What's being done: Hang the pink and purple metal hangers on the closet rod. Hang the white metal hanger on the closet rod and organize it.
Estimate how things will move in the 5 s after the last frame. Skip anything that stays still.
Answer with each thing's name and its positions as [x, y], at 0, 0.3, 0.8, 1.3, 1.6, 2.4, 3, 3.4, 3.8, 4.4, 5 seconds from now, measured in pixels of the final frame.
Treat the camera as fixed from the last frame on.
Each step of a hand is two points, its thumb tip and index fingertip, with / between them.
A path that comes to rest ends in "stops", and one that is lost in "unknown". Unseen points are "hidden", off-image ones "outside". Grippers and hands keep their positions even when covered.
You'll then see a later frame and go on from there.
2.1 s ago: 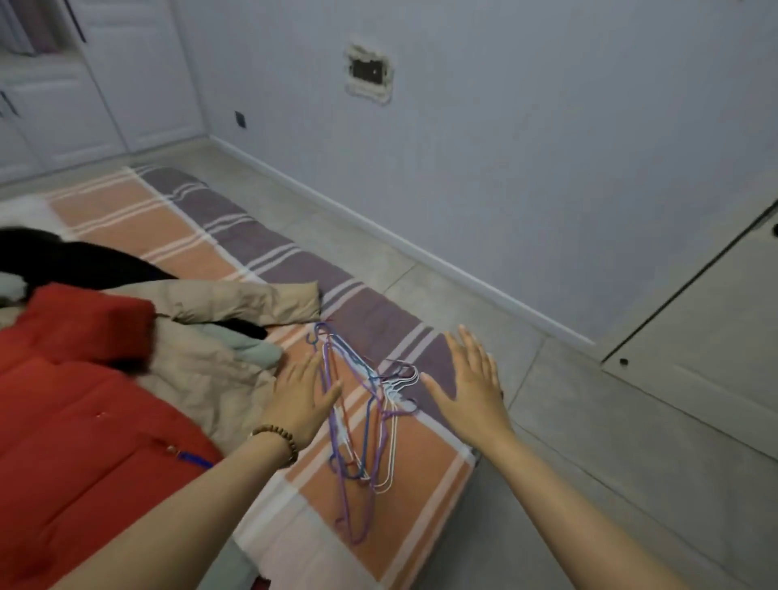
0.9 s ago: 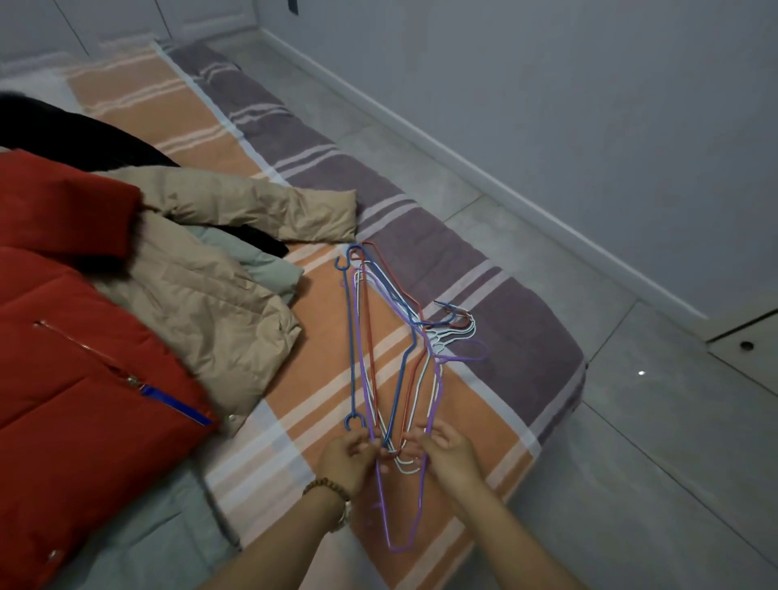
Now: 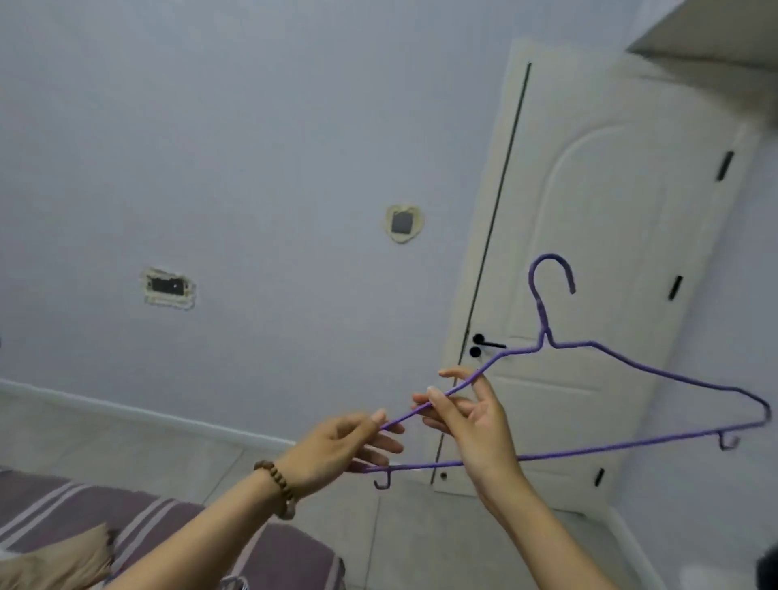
purple hanger: [565, 395] outside hidden hidden hidden hidden hidden hidden hidden hidden hidden
left hand: [383, 409]/[403, 430] [704, 370]/[722, 409] unknown
right hand: [429, 391]/[438, 377] outside unknown

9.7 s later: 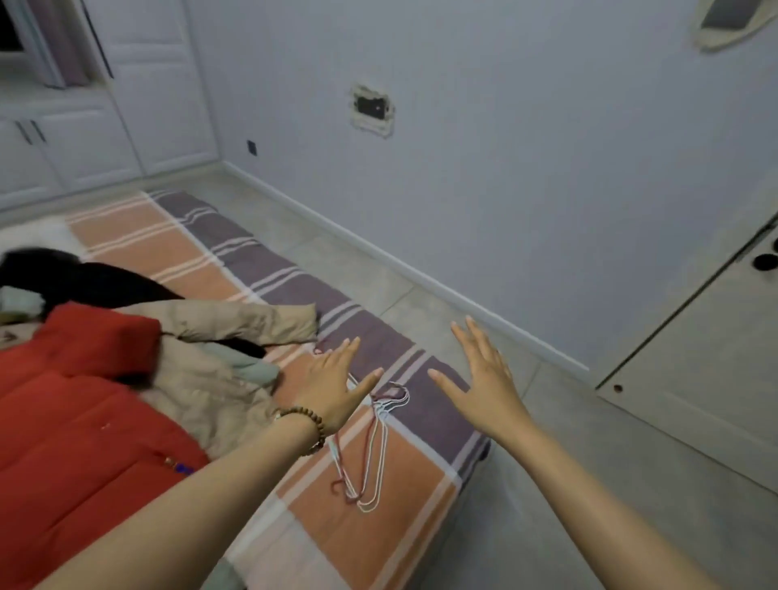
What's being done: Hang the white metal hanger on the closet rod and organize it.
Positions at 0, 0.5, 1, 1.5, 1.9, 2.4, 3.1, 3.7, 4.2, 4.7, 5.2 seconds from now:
pinkish-red metal hanger: [353, 432] [353, 432] [352, 415] [365, 372] [556, 238] hidden hidden hidden hidden hidden hidden
left hand: [381, 366]/[357, 333] [336, 456]/[315, 452] [334, 473]/[329, 476] [353, 440]/[354, 437] [457, 347]/[467, 339] unknown
right hand: [428, 366]/[452, 317] [365, 464]/[377, 439] [353, 469]/[360, 461] [367, 432]/[364, 423] [518, 333]/[511, 301] unknown

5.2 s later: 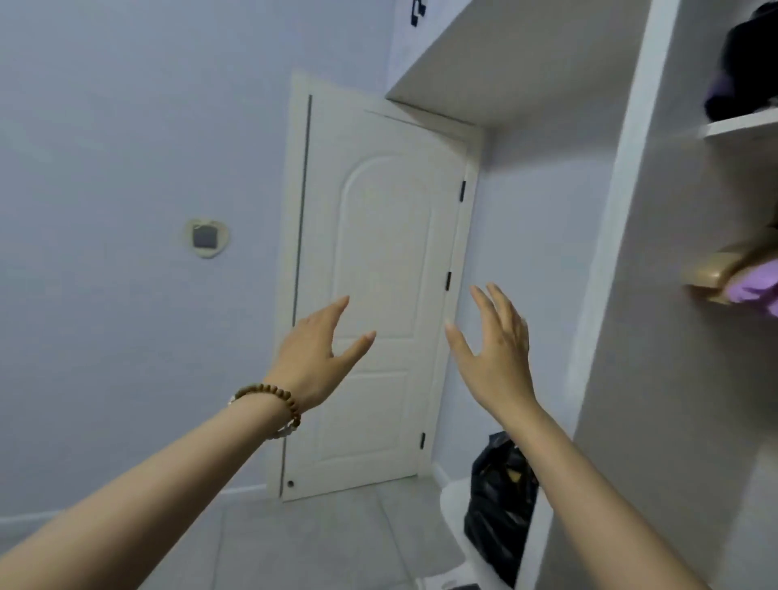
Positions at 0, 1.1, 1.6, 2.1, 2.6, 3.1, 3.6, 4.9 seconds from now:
white metal hanger: outside outside outside outside [16, 505] [295, 399] outside outside
left hand: [375, 329]/[346, 289] outside outside outside outside [187, 427]/[201, 435] [530, 354]/[549, 364] outside
right hand: [450, 321]/[475, 282] outside outside outside outside [228, 396]/[229, 394] [581, 329]/[582, 325] outside

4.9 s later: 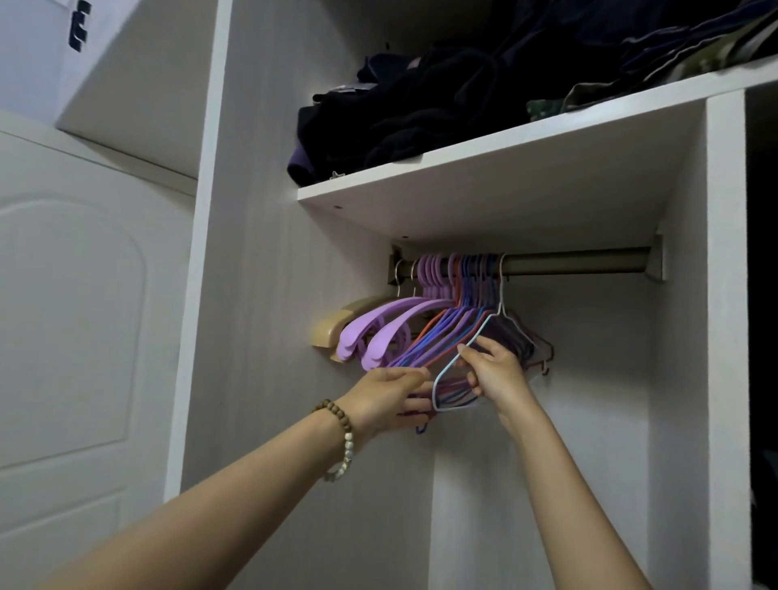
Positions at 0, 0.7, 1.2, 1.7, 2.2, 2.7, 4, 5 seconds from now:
left hand: [429, 372]/[441, 377] [53, 374]/[91, 353] unknown
right hand: [458, 347]/[464, 340] [162, 342]/[232, 282] unknown

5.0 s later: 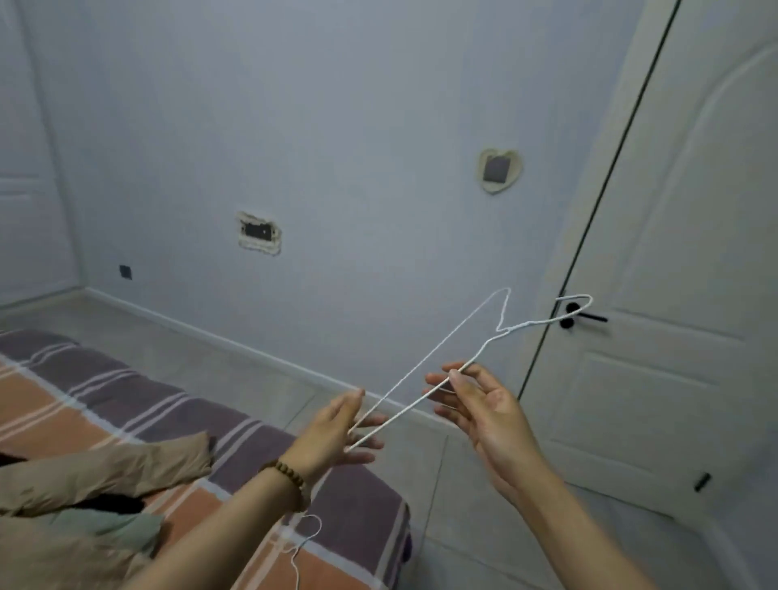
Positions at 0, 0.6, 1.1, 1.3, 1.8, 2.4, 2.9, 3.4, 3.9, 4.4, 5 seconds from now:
white metal hanger: [282, 560] [282, 560] [282, 560] [282, 560] [282, 560] [282, 560] [282, 560] [282, 560] [282, 560] [282, 560] [266, 559]

